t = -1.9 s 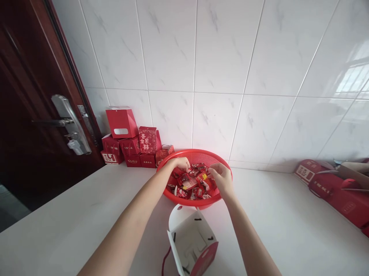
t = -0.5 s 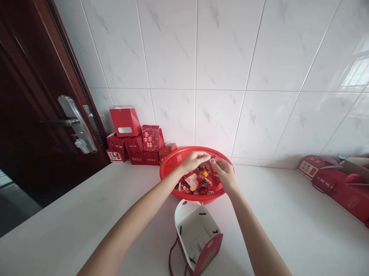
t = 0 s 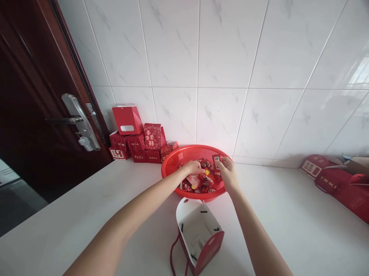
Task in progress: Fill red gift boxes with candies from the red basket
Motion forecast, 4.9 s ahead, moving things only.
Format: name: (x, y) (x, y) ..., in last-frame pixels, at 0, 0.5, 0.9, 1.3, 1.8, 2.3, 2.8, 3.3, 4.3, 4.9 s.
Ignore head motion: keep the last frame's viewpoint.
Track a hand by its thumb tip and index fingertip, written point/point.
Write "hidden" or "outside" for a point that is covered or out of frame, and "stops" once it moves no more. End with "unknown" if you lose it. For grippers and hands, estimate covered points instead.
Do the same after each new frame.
yellow and red wrapped candy: (207, 172) (207, 156) (211, 154) (211, 156) (213, 154) (213, 154) (212, 156) (211, 157) (214, 160) (214, 160)
left hand: (204, 173)/(198, 174) (204, 157)/(201, 159) (209, 152)/(206, 154) (212, 152)/(210, 152) (217, 162)/(216, 161) (217, 161)/(216, 160) (217, 160)/(215, 158) stops

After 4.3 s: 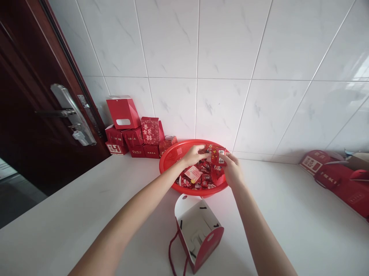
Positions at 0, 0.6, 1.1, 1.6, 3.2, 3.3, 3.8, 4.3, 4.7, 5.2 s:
yellow and red wrapped candy: (213, 155) (213, 155) (212, 156) (201, 157) (201, 157) hidden hidden hidden hidden hidden
left hand: (214, 155)/(211, 153) (215, 156)/(213, 153) (215, 151)/(209, 155) (201, 151)/(196, 155) unknown

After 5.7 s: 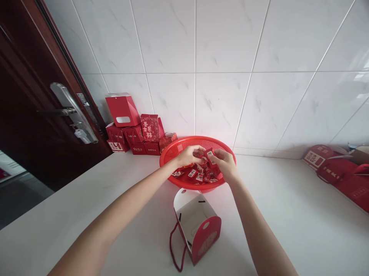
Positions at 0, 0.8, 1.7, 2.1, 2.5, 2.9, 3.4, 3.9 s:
left hand: (205, 164)/(206, 154) (209, 161)/(207, 160) (209, 163)/(208, 160) (209, 164)/(207, 161) (200, 164)/(195, 166) (190, 184)/(183, 177) (196, 183)/(190, 176) unknown

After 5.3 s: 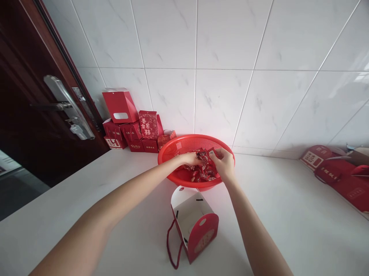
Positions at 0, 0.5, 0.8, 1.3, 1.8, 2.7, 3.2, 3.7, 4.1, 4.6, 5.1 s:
red candy with white label: hidden hidden (197, 168) (197, 162) (202, 161) (204, 159) (204, 158) (204, 161) (203, 164) hidden hidden
dark red patterned candy: hidden hidden hidden hidden hidden hidden hidden (197, 156) (198, 154) (198, 154) (202, 150)

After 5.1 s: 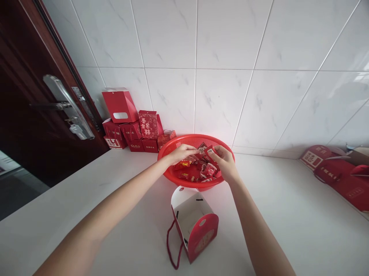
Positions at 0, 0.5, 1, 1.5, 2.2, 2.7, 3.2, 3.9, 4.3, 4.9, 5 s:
bunch of red wrapped candies: (210, 153) (214, 153) (214, 152) (218, 150) (220, 148) stops
dark red patterned candy: (202, 150) (203, 151) (204, 152) (213, 150) (216, 148) stops
left hand: (202, 153)/(202, 154) (203, 155)/(205, 155) (204, 157)/(206, 156) (206, 152)/(210, 154) (200, 165)/(205, 164) (201, 158)/(198, 159) (202, 156)/(199, 157) (193, 160)/(198, 158) (196, 161)/(197, 157) (198, 155)/(202, 156) (197, 158)/(205, 155)
right hand: (208, 150)/(210, 154) (210, 149)/(213, 152) (210, 148)/(212, 150) (217, 144)/(216, 150) (220, 143)/(221, 148) stops

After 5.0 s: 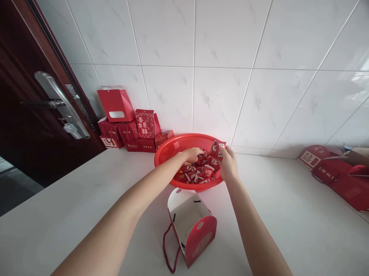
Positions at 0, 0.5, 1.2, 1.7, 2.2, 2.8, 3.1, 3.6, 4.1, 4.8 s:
red candy with white label: hidden hidden hidden hidden hidden hidden hidden hidden (204, 162) (203, 147)
left hand: (195, 158)/(204, 155) (200, 159)/(205, 159) (202, 172)/(206, 168) (196, 162)/(198, 164) (211, 170)/(209, 167) (202, 165)/(208, 161) (207, 179)/(211, 174) (203, 173)/(205, 173) (201, 169)/(203, 165) (203, 153)/(205, 147)

